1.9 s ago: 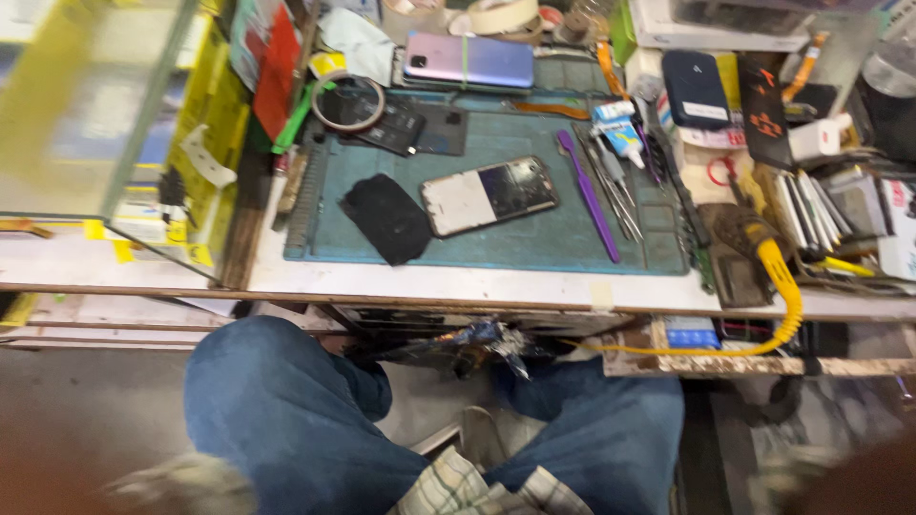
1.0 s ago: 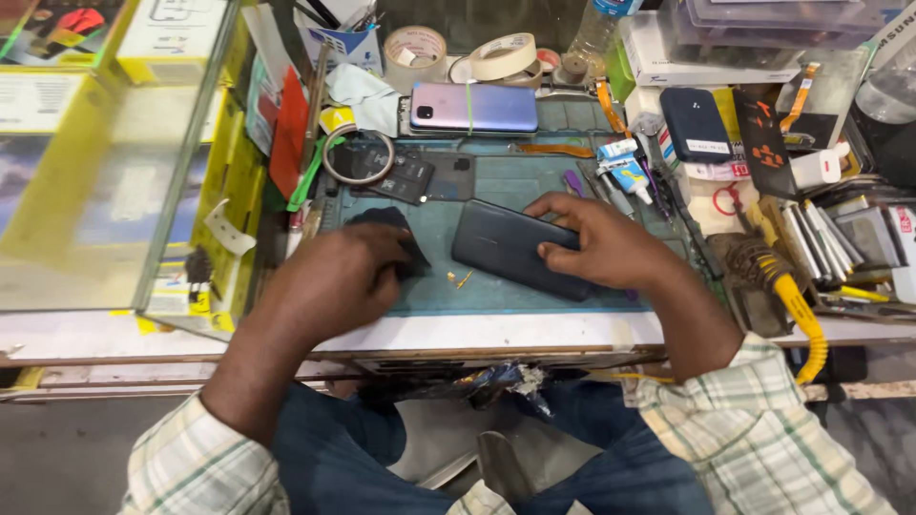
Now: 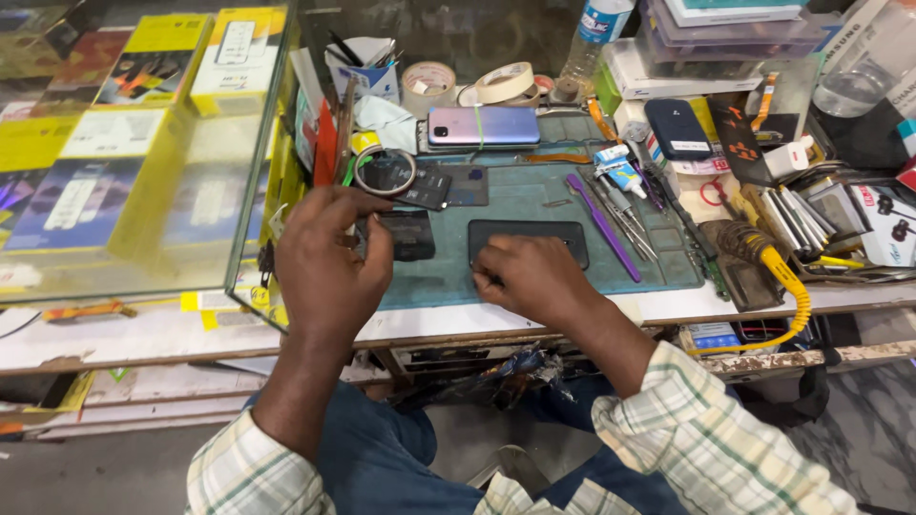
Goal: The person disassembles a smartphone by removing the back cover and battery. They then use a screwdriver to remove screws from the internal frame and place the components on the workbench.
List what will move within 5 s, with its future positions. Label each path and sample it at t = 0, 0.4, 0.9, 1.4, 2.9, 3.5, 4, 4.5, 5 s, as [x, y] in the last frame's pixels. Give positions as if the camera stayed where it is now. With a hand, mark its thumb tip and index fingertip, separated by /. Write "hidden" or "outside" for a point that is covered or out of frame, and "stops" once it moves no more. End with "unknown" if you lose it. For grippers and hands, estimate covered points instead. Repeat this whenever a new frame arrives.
black smartphone: [528, 242] [528, 242] [528, 242] [528, 242] [536, 243] [530, 252] [525, 257] [518, 256] [527, 265]
black plastic card with gold lettering: [399, 236] [419, 199] [415, 188] [424, 191] [621, 201] [622, 212] [616, 236] [558, 303] [575, 319]
left hand: [372, 216]/[381, 206] [378, 192]/[383, 176] [371, 192]/[373, 178] [377, 197]/[377, 183] [522, 267]/[508, 226] [514, 285]/[506, 236] [503, 276]/[496, 245] [509, 279]/[481, 250] [494, 290]/[514, 254]
right hand: [483, 275]/[489, 269] [561, 149]/[567, 147] [555, 160]/[555, 153] [484, 272]/[486, 264] [635, 219]/[671, 175] [616, 247]/[629, 232] [597, 268]/[611, 256] [577, 296]/[589, 277] [587, 310]/[605, 286]

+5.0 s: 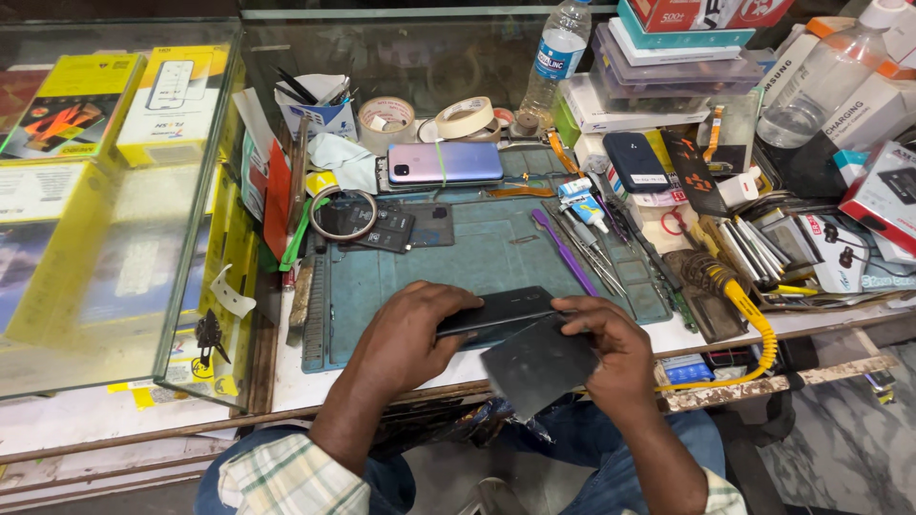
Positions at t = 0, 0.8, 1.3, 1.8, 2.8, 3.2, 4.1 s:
black smartphone: [490, 312] [488, 325] [487, 338] [467, 313] [470, 314] [472, 317] [484, 320]
black plastic card with gold lettering: [540, 365] [521, 378] [515, 260] stops
thin metal pry tool: hidden hidden hidden [609, 275] [546, 343] [531, 336] hidden
left hand: [456, 341]/[475, 302] [472, 350]/[470, 314] [473, 387]/[480, 312] [466, 350]/[450, 275] [472, 337]/[460, 305] [474, 341]/[460, 308] [477, 317]/[475, 296]
right hand: [552, 355]/[568, 330] [557, 358]/[560, 340] [560, 285]/[584, 248] [605, 292]/[609, 288] [533, 340]/[526, 321] [519, 338]/[512, 332] [517, 334]/[502, 339]

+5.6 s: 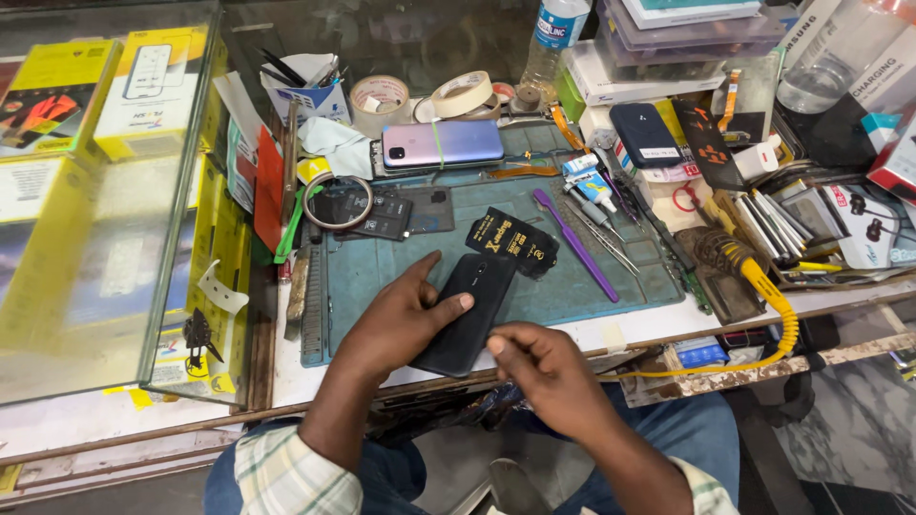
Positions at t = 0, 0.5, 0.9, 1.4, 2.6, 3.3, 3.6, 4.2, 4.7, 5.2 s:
black smartphone: [464, 315] [470, 309] [467, 297] [491, 301] [497, 329] [488, 319] [493, 311] [495, 300] stops
left hand: [467, 301]/[437, 259] [462, 280]/[459, 267] [457, 274]/[449, 261] [497, 355]/[480, 242] [512, 402]/[538, 348] [503, 433]/[538, 325] [523, 424]/[543, 315] [534, 412]/[538, 298] [520, 421]/[541, 307] [519, 425]/[541, 305]
right hand: [492, 347]/[483, 349] [468, 382]/[503, 325] [480, 358]/[508, 344] [522, 346]/[532, 342] [546, 385]/[544, 409] [557, 365]/[545, 346] [558, 355]/[551, 345] [538, 365]/[533, 356] [524, 381]/[517, 375] [524, 374]/[517, 370]

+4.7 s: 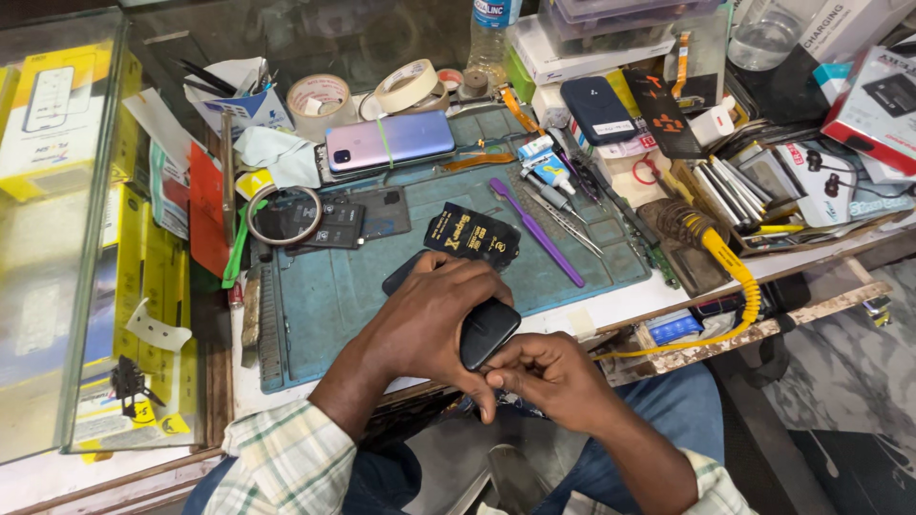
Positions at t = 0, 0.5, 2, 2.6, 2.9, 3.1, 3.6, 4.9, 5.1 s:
black smartphone: [454, 308] [451, 305] [464, 305] [459, 303] [445, 299] [444, 298] [454, 287] [431, 298] [431, 298]
left hand: [488, 427]/[501, 305] [487, 431]/[500, 302] [503, 392]/[511, 292] [493, 393]/[505, 290] [490, 376]/[492, 273] [454, 346]/[485, 265] [454, 322]/[462, 272] [474, 344]/[432, 294] [475, 341]/[435, 292]
right hand: [496, 378]/[490, 373] [496, 372]/[489, 368] [532, 324]/[530, 303] [522, 324]/[522, 297] [508, 317]/[498, 285] [508, 303]/[497, 273] [531, 306]/[538, 272] [512, 354]/[510, 336] [503, 360]/[501, 344]

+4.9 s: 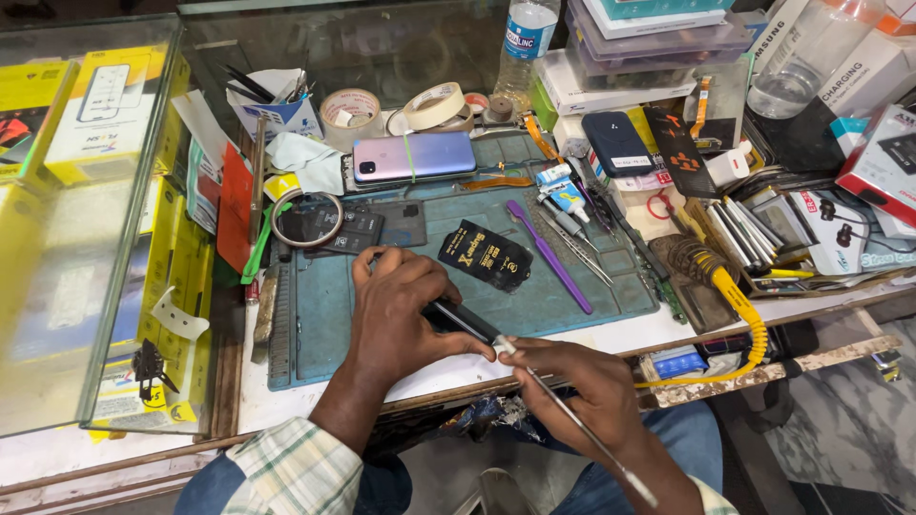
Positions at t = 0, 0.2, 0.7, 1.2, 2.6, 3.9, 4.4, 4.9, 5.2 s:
black smartphone: [448, 310] [448, 310] [448, 309] [450, 313] [443, 309] [431, 304] [443, 307] stops
thin metal pry tool: [580, 425] [573, 420] [567, 429] [549, 424] [545, 412] [489, 383] [538, 373] [563, 411] [547, 415]
left hand: [486, 360]/[449, 307] [488, 357]/[452, 305] [488, 355]/[461, 297] [485, 346]/[458, 307] [467, 338]/[447, 307] [459, 322]/[444, 306] [475, 341]/[446, 304] [481, 344]/[446, 304] [475, 337]/[446, 306]
right hand: [523, 373]/[523, 355] [513, 379]/[513, 362] [509, 375]/[516, 368] [502, 376]/[498, 352] [484, 360]/[487, 349] [437, 340]/[438, 323] [483, 360]/[487, 342] [502, 370]/[508, 356] [491, 358]/[492, 347]

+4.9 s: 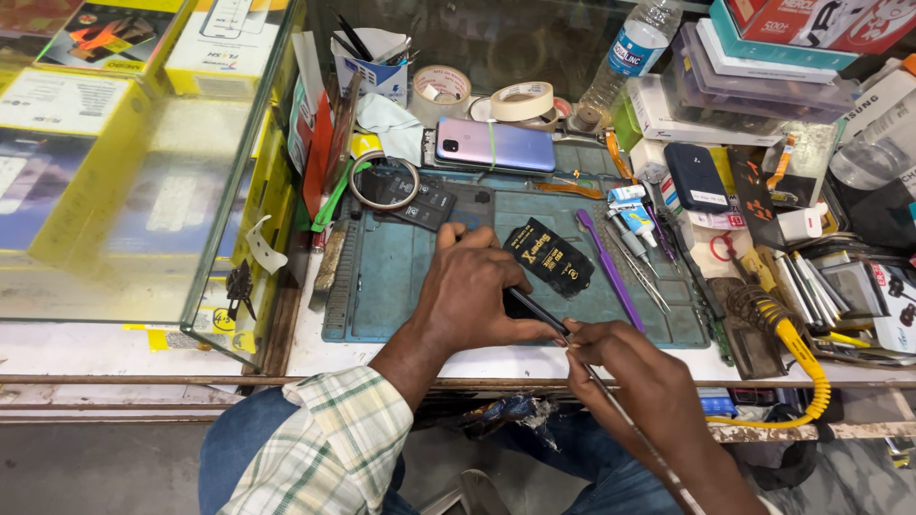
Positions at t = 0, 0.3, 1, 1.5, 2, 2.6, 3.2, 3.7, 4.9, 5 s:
black smartphone: [517, 298] [517, 296] [507, 292] [488, 265] [481, 269] [474, 266] [486, 273] [513, 295] [504, 283] [505, 285]
thin metal pry tool: [630, 423] [613, 424] [565, 382] [575, 360] [552, 362] [515, 347] [577, 370] [591, 384] [559, 381] [562, 385]
left hand: [548, 341]/[518, 294] [542, 332]/[518, 296] [528, 311]/[519, 295] [510, 297]/[490, 230] [506, 291]/[484, 256] [493, 277]/[485, 257] [505, 294]/[485, 260] [522, 334]/[494, 253] [532, 343]/[465, 196] [529, 344]/[460, 198]
right hand: [571, 370]/[581, 358] [562, 356]/[567, 345] [517, 321]/[519, 307] [517, 305]/[522, 293] [503, 304]/[506, 293] [486, 298]/[485, 284] [528, 310]/[530, 295] [559, 357]/[544, 300] [551, 360]/[535, 306] [551, 362]/[535, 308]

